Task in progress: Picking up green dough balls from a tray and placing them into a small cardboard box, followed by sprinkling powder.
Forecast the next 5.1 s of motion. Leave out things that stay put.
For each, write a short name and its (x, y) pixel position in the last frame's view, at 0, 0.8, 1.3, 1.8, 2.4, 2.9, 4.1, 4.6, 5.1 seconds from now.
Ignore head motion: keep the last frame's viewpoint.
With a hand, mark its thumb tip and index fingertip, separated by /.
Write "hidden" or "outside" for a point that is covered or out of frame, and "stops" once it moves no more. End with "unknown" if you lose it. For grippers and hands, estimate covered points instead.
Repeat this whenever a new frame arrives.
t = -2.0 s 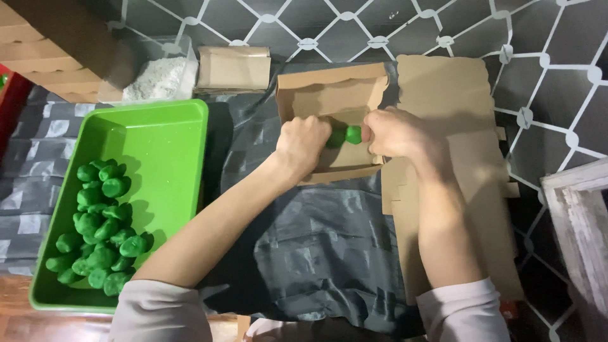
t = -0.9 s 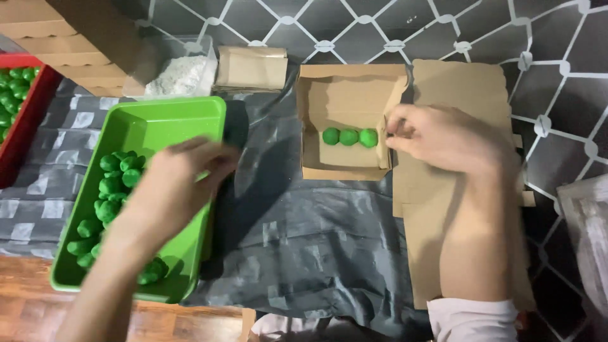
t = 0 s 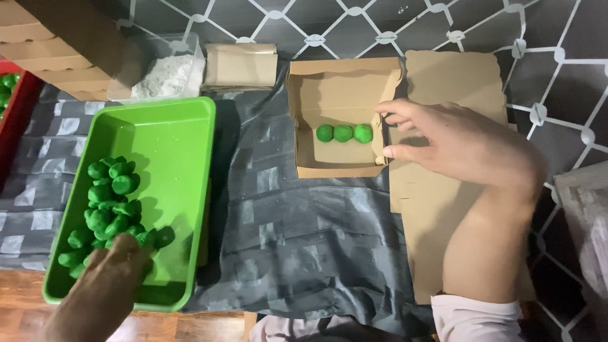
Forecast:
green dough ball: (139, 243) (313, 138) (320, 125) (307, 133) stops
green dough ball: hidden hidden hidden hidden hidden hidden (145, 232) (210, 174) (321, 150)
left hand: (117, 278)/(150, 265) (310, 136)/(320, 131) (302, 152)/(290, 132) (305, 155)/(294, 134) (304, 158)/(293, 131) (305, 160)/(294, 132) (117, 251)/(155, 228) (204, 186)/(215, 155) (310, 153)/(318, 140)
right hand: (389, 154)/(380, 116) (320, 150)/(300, 126) (326, 136)/(310, 116) (318, 136)/(306, 137) (309, 145)/(311, 138) (311, 142)/(319, 142) (417, 97)/(418, 43) (394, 113)/(386, 66) (323, 157)/(299, 143)

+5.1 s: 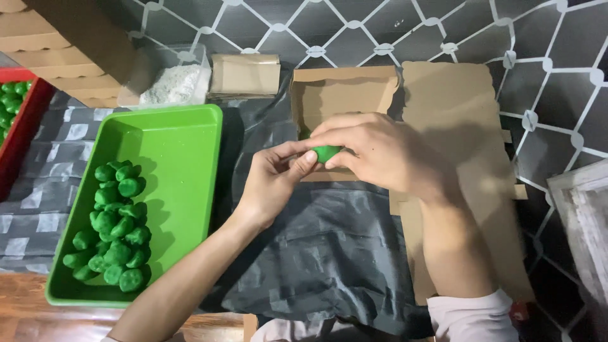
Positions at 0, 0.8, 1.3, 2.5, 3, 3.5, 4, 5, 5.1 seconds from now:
green dough ball: (326, 152) (322, 144) (313, 149) (311, 155) stops
left hand: (314, 157)/(321, 145) (300, 164)/(295, 145) (301, 163)/(297, 144) (303, 164)/(299, 144) (306, 164)/(299, 145) (243, 172)/(243, 147) (164, 250)/(151, 223) (161, 249)/(145, 223) (161, 251)/(146, 223)
right hand: (327, 160)/(304, 147) (332, 148)/(322, 142) (322, 144)/(314, 142) (326, 146)/(317, 143) (317, 160)/(318, 156) (406, 109)/(397, 99) (413, 123)/(399, 110) (446, 124)/(406, 107) (437, 117)/(403, 112)

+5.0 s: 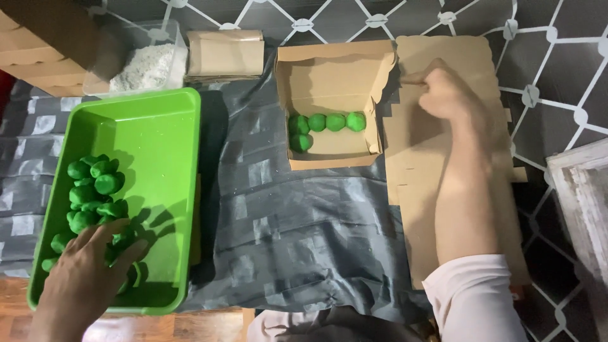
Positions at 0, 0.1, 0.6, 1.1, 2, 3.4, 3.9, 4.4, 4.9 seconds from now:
green dough ball: hidden hidden hidden (102, 252) (312, 135) (316, 139) stops
left hand: (144, 246)/(125, 219) (144, 248)/(125, 220) (138, 274)/(137, 240) (94, 270)/(112, 243) (309, 146)/(295, 124) (292, 152)/(291, 139) (168, 150)/(171, 131) (124, 219)/(114, 198) (115, 169)/(121, 184)
right hand: (442, 100)/(400, 83) (433, 93)/(396, 89) (436, 86)/(420, 88) (435, 77)/(415, 71) (312, 150)/(293, 133) (331, 139)/(324, 135) (362, 118)/(357, 101) (387, 125)/(375, 81) (396, 122)/(387, 74)

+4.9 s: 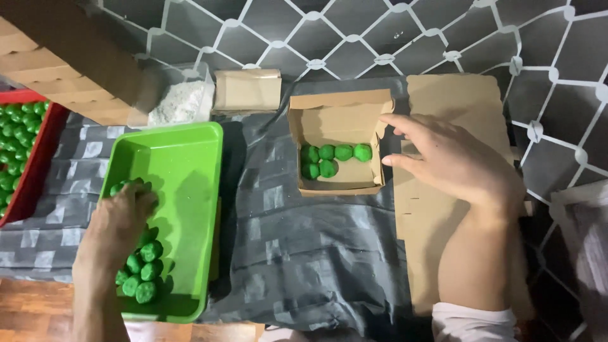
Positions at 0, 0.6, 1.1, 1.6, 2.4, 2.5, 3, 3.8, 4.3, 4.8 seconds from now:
green dough ball: (144, 200) (322, 167) (341, 164) (338, 167) (343, 165) stops
green dough ball: hidden hidden hidden hidden hidden hidden hidden (150, 251) (319, 176) (363, 157)
left hand: (147, 195)/(152, 207) (324, 184)/(316, 149) (298, 167)/(299, 156) (300, 165)/(297, 153) (188, 236)/(185, 223) (177, 269)/(182, 250) (180, 279)/(183, 291) (167, 285)/(163, 261) (309, 175)/(322, 178) (332, 169)/(328, 171)
right hand: (389, 163)/(383, 119) (323, 179)/(312, 171) (350, 170)/(340, 161) (349, 168)/(348, 163) (367, 146)/(373, 131) (376, 151)/(386, 126) (378, 159)/(385, 120) (382, 162)/(386, 120) (335, 199)/(310, 170) (362, 168)/(352, 155)

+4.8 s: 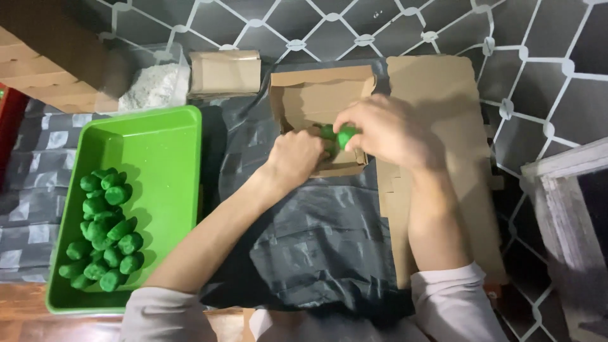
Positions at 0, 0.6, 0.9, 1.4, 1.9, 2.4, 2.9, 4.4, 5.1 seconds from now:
green dough ball: (348, 138) hidden hidden hidden hidden hidden (344, 151) stops
pinch of white powder: hidden hidden hidden hidden hidden hidden hidden (116, 71) (260, 138)
left hand: (318, 151)/(314, 153) (320, 154)/(315, 148) (320, 153)/(315, 146) (319, 153)/(311, 147) (353, 161)/(330, 173) (355, 167)/(351, 160) (147, 71)/(145, 65) (112, 70)/(122, 68) (259, 143)/(268, 129)
right hand: (348, 148)/(338, 135) (348, 137)/(343, 140) (349, 137)/(346, 145) (347, 133)/(342, 139) (370, 104)/(385, 102) (346, 102)/(354, 118) (358, 92)/(357, 88) (361, 110)/(358, 97) (354, 103)/(353, 105)

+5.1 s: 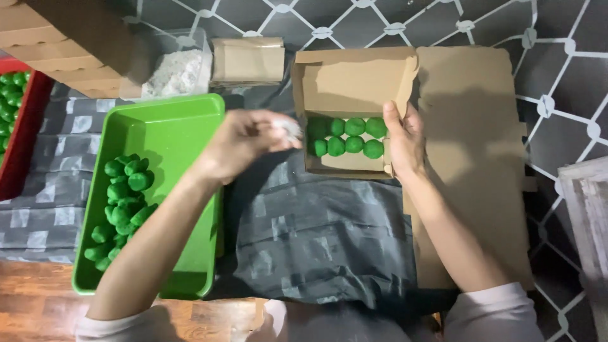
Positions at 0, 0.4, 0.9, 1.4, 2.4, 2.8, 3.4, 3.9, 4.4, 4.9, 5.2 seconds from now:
pinch of white powder: (287, 130) (327, 151) (363, 170) (378, 170) (357, 169) (360, 170) (368, 170) (367, 169) (349, 166) stops
left hand: (286, 134)/(295, 121) (320, 166)/(333, 171) (343, 167)/(351, 173) (363, 166)/(366, 167) (314, 160)/(324, 166) (320, 163)/(329, 175) (329, 171)/(339, 176) (346, 167)/(356, 171) (322, 173)/(336, 171) (170, 63)/(159, 60) (158, 71)/(173, 54)
right hand: (384, 96)/(382, 97) (386, 97)/(385, 99) (386, 110)/(384, 114) (385, 109)/(384, 115) (385, 103)/(381, 107) (382, 103)/(380, 106) (382, 108)/(378, 113) (385, 111)/(383, 119) (381, 99)/(380, 106) (388, 107)/(381, 100) (388, 106)/(383, 94)

